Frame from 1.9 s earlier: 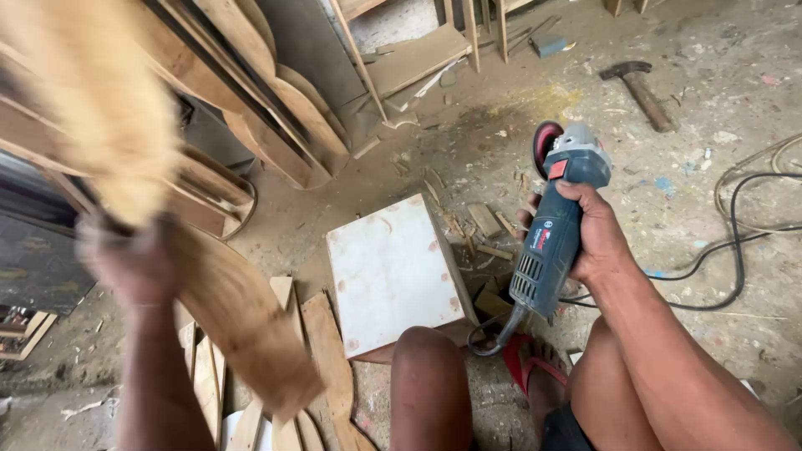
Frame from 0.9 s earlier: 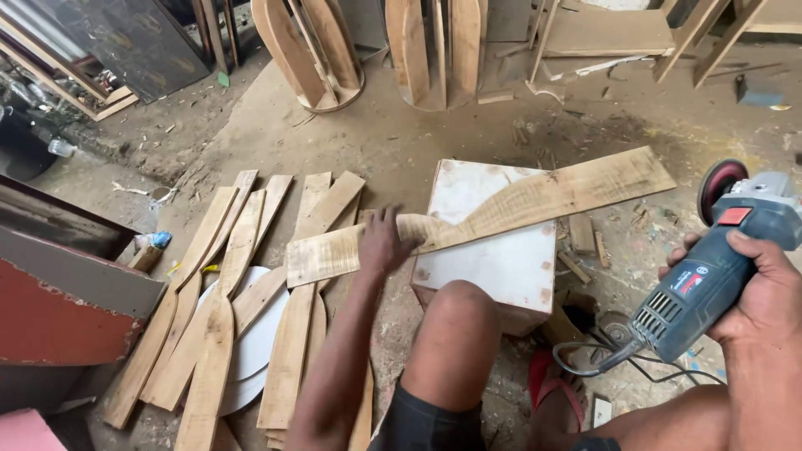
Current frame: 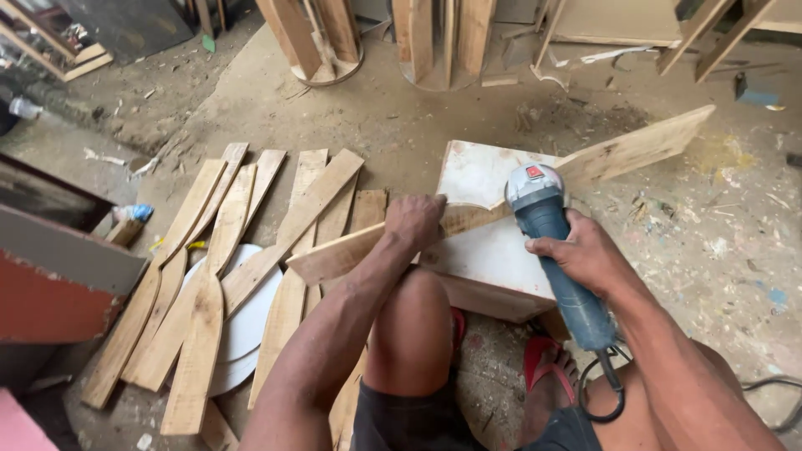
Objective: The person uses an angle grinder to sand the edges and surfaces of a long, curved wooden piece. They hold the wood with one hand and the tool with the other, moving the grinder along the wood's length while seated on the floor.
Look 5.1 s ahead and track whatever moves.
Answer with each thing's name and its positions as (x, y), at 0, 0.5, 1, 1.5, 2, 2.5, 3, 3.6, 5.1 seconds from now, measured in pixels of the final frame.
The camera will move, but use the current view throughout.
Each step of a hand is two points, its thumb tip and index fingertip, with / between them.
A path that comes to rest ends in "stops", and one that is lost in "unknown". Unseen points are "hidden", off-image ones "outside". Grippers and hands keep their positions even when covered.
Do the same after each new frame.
long curved wooden plank: (491, 212) (491, 213) (489, 212) (486, 216) (490, 212) (492, 204) (491, 212) (487, 207) (467, 203)
blue angle grinder: (555, 248) (540, 244) (534, 239) (529, 242) (559, 217) (535, 242) (572, 208) (598, 212) (606, 208)
left hand: (439, 233)/(436, 212) (431, 206)/(437, 221) (436, 207)/(441, 222) (435, 211)/(442, 224) (432, 207)/(438, 216) (437, 227)/(431, 206) (434, 216)/(433, 206) (430, 225)/(428, 208) (402, 223)/(418, 209)
right hand: (529, 248)/(546, 234) (510, 239)/(522, 230) (505, 236)/(518, 228) (500, 239)/(514, 236) (529, 214)/(547, 203) (501, 242)/(531, 216) (544, 204)/(568, 192) (565, 209)/(585, 202) (573, 192)/(588, 192)

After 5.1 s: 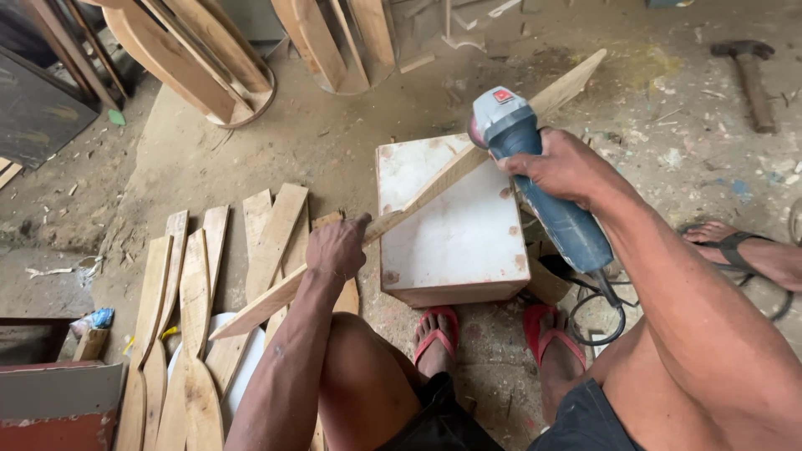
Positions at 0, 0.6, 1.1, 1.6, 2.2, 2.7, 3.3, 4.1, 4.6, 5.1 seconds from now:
blue angle grinder: (539, 178) (545, 163) (626, 96) (664, 68) (650, 71) (649, 80) (619, 94) (551, 146) (543, 159) (550, 156)
left hand: (351, 251)/(364, 230) (353, 251)/(363, 233) (348, 238)/(359, 234) (344, 240)/(360, 233) (343, 235)/(361, 233) (344, 234)/(361, 234) (343, 238)/(367, 225) (358, 248)/(366, 228) stops
right hand: (501, 172)/(518, 166) (516, 157)/(530, 148) (592, 78)/(612, 73) (639, 45)/(652, 49) (620, 48)/(635, 51) (632, 52)/(649, 58) (591, 79)/(609, 77) (524, 132)/(543, 129) (515, 146)/(531, 138) (521, 144)/(539, 147)

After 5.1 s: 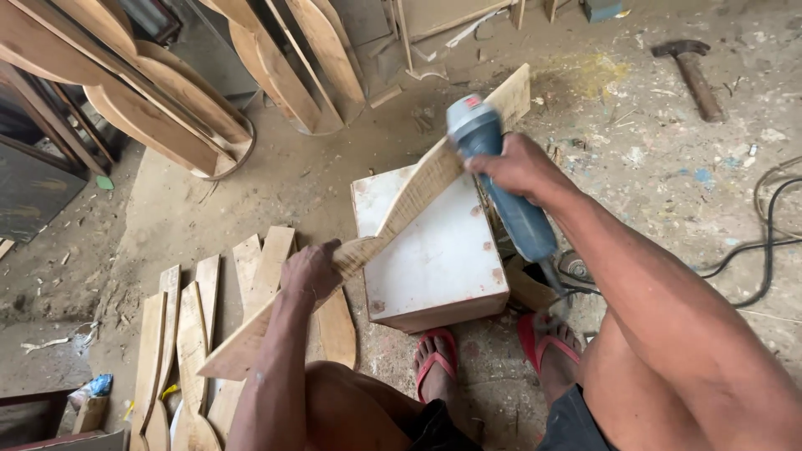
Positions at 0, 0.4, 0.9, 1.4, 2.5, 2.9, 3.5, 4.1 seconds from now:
long curved wooden plank: (383, 238) (386, 244) (387, 241) (391, 243) (392, 242) (392, 243) (394, 239) (406, 222)
blue angle grinder: (499, 175) (544, 171) (517, 182) (500, 197) (489, 203) (505, 186) (501, 190) (448, 250)
left hand: (338, 279)/(344, 249) (329, 268)/(335, 231) (348, 271)/(342, 237) (339, 249)/(341, 240) (341, 252)/(345, 249) (340, 251)/(345, 244) (351, 264)/(344, 240) (367, 257)/(360, 228)
right hand: (470, 168)/(489, 168) (513, 161)/(520, 149) (483, 170)/(495, 163) (462, 188)/(477, 189) (449, 192)/(472, 197) (469, 173)/(492, 177) (477, 207)/(485, 172) (421, 273)/(433, 223)

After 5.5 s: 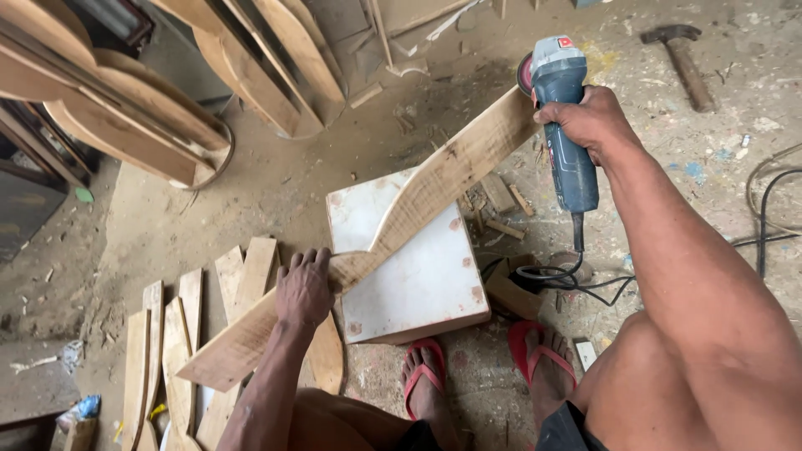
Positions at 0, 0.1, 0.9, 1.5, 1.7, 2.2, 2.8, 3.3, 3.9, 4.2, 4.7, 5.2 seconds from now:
long curved wooden plank: (380, 251) (378, 250) (379, 265) (391, 250) (387, 252) (396, 245) (393, 255) (399, 240) (387, 249) (398, 245) (390, 246) (387, 246)
blue angle grinder: (565, 123) (572, 119) (551, 158) (458, 329) (453, 335) (432, 326) (467, 279) (442, 311) (425, 311) (441, 300) (436, 294) (439, 293)
left hand: (334, 283)/(327, 262) (332, 284)/(326, 265) (318, 300)/(306, 289) (339, 308)/(321, 286) (334, 307)/(317, 288) (334, 306)/(318, 289) (333, 309)/(319, 286) (341, 304)/(326, 284) (344, 308)/(324, 287) (338, 308)/(324, 287) (336, 305)/(323, 284) (335, 306)/(322, 275)
right hand: (538, 120)/(547, 107) (545, 113)/(556, 105) (525, 162)/(557, 128) (430, 321)/(440, 315) (441, 317)/(425, 323) (422, 310)/(404, 304) (463, 260)/(443, 256) (415, 313)/(431, 293) (403, 319)/(419, 291) (416, 317)/(438, 282) (412, 309)/(430, 275) (416, 307)/(432, 271)

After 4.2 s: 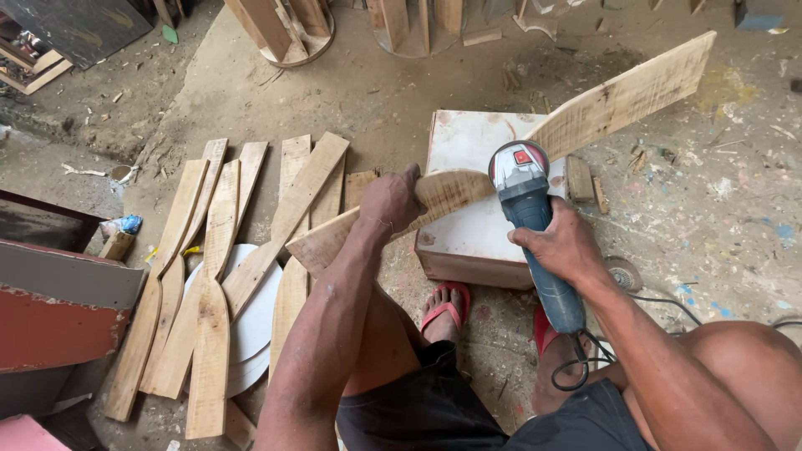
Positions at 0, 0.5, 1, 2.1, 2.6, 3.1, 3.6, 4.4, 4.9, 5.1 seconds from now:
long curved wooden plank: (504, 173) (494, 172) (492, 170) (493, 181) (497, 184) (487, 189) (495, 191) (491, 187) (490, 186) (496, 183)
blue angle grinder: (536, 232) (533, 226) (533, 226) (548, 221) (551, 230) (654, 198) (539, 243) (559, 244) (703, 223) (750, 204)
left hand: (423, 210)/(415, 186) (421, 207)/(414, 184) (420, 207)/(416, 176) (408, 194)/(413, 175) (402, 184)/(422, 182) (426, 214)/(432, 204) (437, 225)/(446, 206) (435, 223)/(447, 203) stops
right hand: (510, 236)/(535, 216) (508, 229)/(530, 208) (509, 229)/(531, 206) (525, 229)/(539, 201) (529, 237)/(541, 204) (618, 189)/(649, 172) (508, 246)/(537, 219) (524, 247)/(552, 231) (671, 206)/(689, 204) (722, 186)/(735, 186)

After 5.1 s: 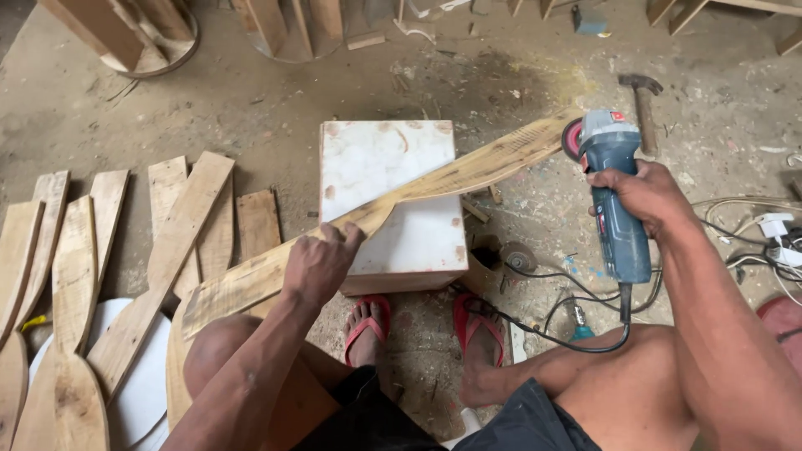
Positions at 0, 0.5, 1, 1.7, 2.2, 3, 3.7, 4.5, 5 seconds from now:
blue angle grinder: (614, 194) (668, 166) (639, 172) (548, 221) (451, 247) (444, 240) (520, 201) (490, 213) (615, 162)
left hand: (338, 246)/(346, 226) (335, 253)/(349, 228) (339, 256)/(364, 223) (342, 255)/(362, 223) (348, 252)/(361, 222) (341, 216)/(354, 220) (332, 225)/(356, 212) (324, 246)/(349, 217) (325, 253)/(351, 209)
right hand: (591, 180)/(600, 179) (653, 146)/(662, 150) (622, 154)/(636, 158) (520, 205)/(540, 205) (419, 244)/(438, 228) (414, 242)/(435, 218) (492, 197)/(516, 173) (462, 216)/(482, 189) (595, 148)/(604, 141)

